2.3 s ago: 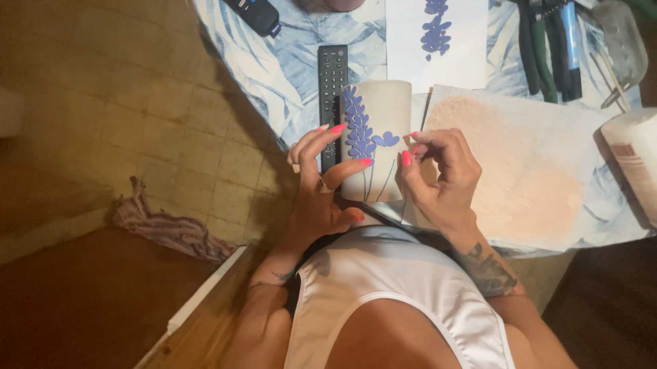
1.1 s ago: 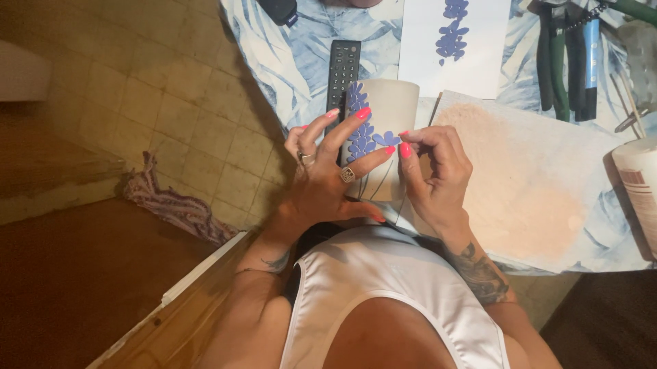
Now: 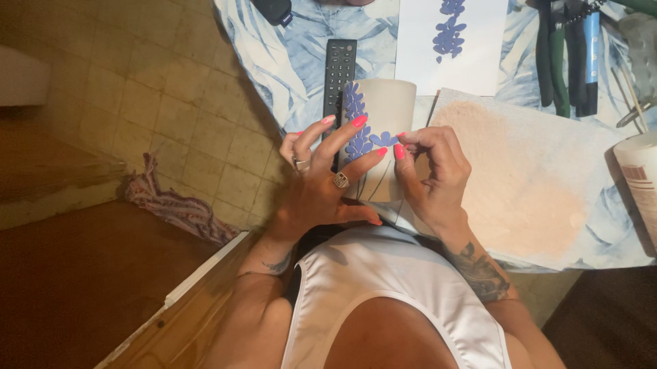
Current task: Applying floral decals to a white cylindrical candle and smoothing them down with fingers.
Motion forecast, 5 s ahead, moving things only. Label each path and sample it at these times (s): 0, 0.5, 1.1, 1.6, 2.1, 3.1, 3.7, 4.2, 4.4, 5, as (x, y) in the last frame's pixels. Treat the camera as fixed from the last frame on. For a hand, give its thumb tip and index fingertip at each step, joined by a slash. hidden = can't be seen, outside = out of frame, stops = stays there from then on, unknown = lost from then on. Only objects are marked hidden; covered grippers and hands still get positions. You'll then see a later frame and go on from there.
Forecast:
small purple petal piece: (438, 59) (438, 59) (438, 59) (438, 59) (438, 59) (438, 59) (438, 59) (438, 59) (442, 82) (454, 148)
left hand: (388, 227)/(385, 153) (388, 228)/(383, 152) (388, 228)/(382, 153) (387, 228)/(382, 155) (385, 227)/(380, 155) (385, 226)/(380, 156) (376, 242)/(377, 170) (370, 243)/(375, 174) (365, 245)/(372, 174) (400, 304)/(407, 249)
right hand: (400, 146)/(405, 136) (401, 147)/(409, 138) (399, 151)/(407, 140) (406, 132)/(390, 130) (404, 131)/(390, 131) (403, 133)/(389, 132) (446, 146)/(447, 138) (449, 65)/(455, 63) (443, 61)/(452, 63) (473, 83)/(484, 83)

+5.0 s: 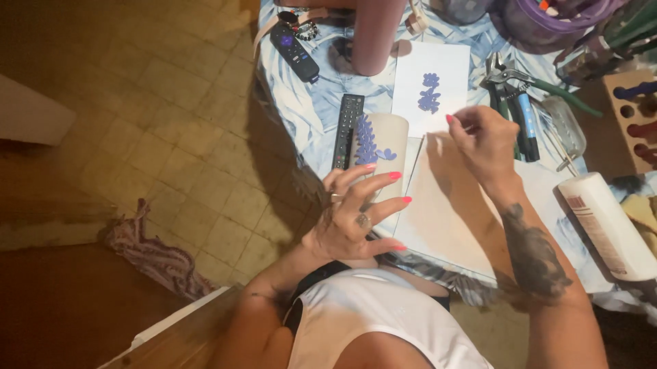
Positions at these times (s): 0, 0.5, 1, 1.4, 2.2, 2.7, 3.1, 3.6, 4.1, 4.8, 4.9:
small purple petal piece: (439, 167) (450, 215) (449, 225) (449, 226) (448, 229) (441, 227) (443, 233) hidden hidden (455, 250) (457, 250)
left hand: (405, 250)/(410, 203) (448, 234)/(458, 214) (447, 239)/(458, 231) (453, 239)/(463, 230) (443, 238)/(456, 228) (436, 237)/(447, 225) (441, 246)/(449, 229) (428, 281)/(434, 255) (427, 282)/(433, 253) (446, 256)/(465, 244) (449, 257)/(464, 246)
right hand: (449, 121)/(455, 121) (456, 212)/(456, 207) (456, 220)/(467, 213) (460, 220)/(469, 212) (453, 224)/(441, 229) (441, 228)/(431, 225) (447, 231)/(437, 235) (462, 251)/(466, 246) (447, 223)/(447, 218) (460, 251)/(447, 251) (462, 251)/(450, 252)

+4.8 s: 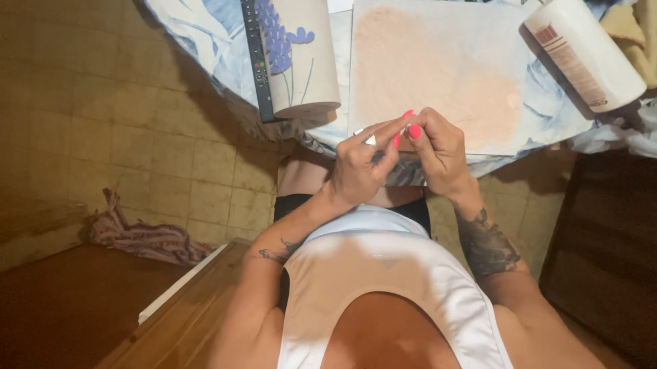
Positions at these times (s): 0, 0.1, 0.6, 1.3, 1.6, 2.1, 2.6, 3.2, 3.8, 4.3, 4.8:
left hand: (398, 139)/(413, 118) (401, 139)/(414, 120) (399, 138)/(407, 123) (390, 150)/(397, 132) (392, 172)/(394, 148) (391, 176)/(393, 146) (390, 176)/(391, 146) (389, 172)/(385, 136) (400, 152)/(390, 109) (402, 138)/(399, 99) (393, 125)/(400, 101)
right hand: (414, 129)/(402, 135) (416, 128)/(405, 135) (411, 129)/(406, 143) (409, 126)/(410, 138) (391, 111)/(403, 109) (399, 139)/(409, 131) (420, 117)/(429, 115) (405, 123)/(410, 118) (417, 112)/(415, 103) (412, 106)/(412, 99) (399, 108)/(423, 99)

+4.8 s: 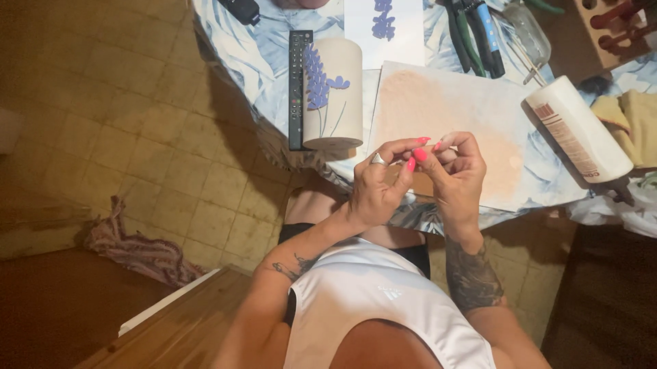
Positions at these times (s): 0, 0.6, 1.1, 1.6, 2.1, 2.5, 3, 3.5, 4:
small purple petal piece: hidden (414, 153) (412, 156) hidden hidden hidden hidden hidden (404, 167)
left hand: (413, 161)/(421, 142) (410, 159)/(419, 146) (408, 163)/(418, 151) (382, 208)/(396, 195) (379, 215)/(392, 202) (378, 218)/(392, 204) (376, 218)/(390, 205) (409, 201)/(405, 153) (398, 187)/(406, 147)
right hand: (418, 149)/(439, 144) (423, 151)/(435, 149) (416, 156)/(402, 168) (404, 162)/(413, 159) (393, 180)/(400, 175) (385, 172)/(394, 168) (434, 201)/(446, 195) (427, 162)/(417, 178) (409, 164)/(399, 179)

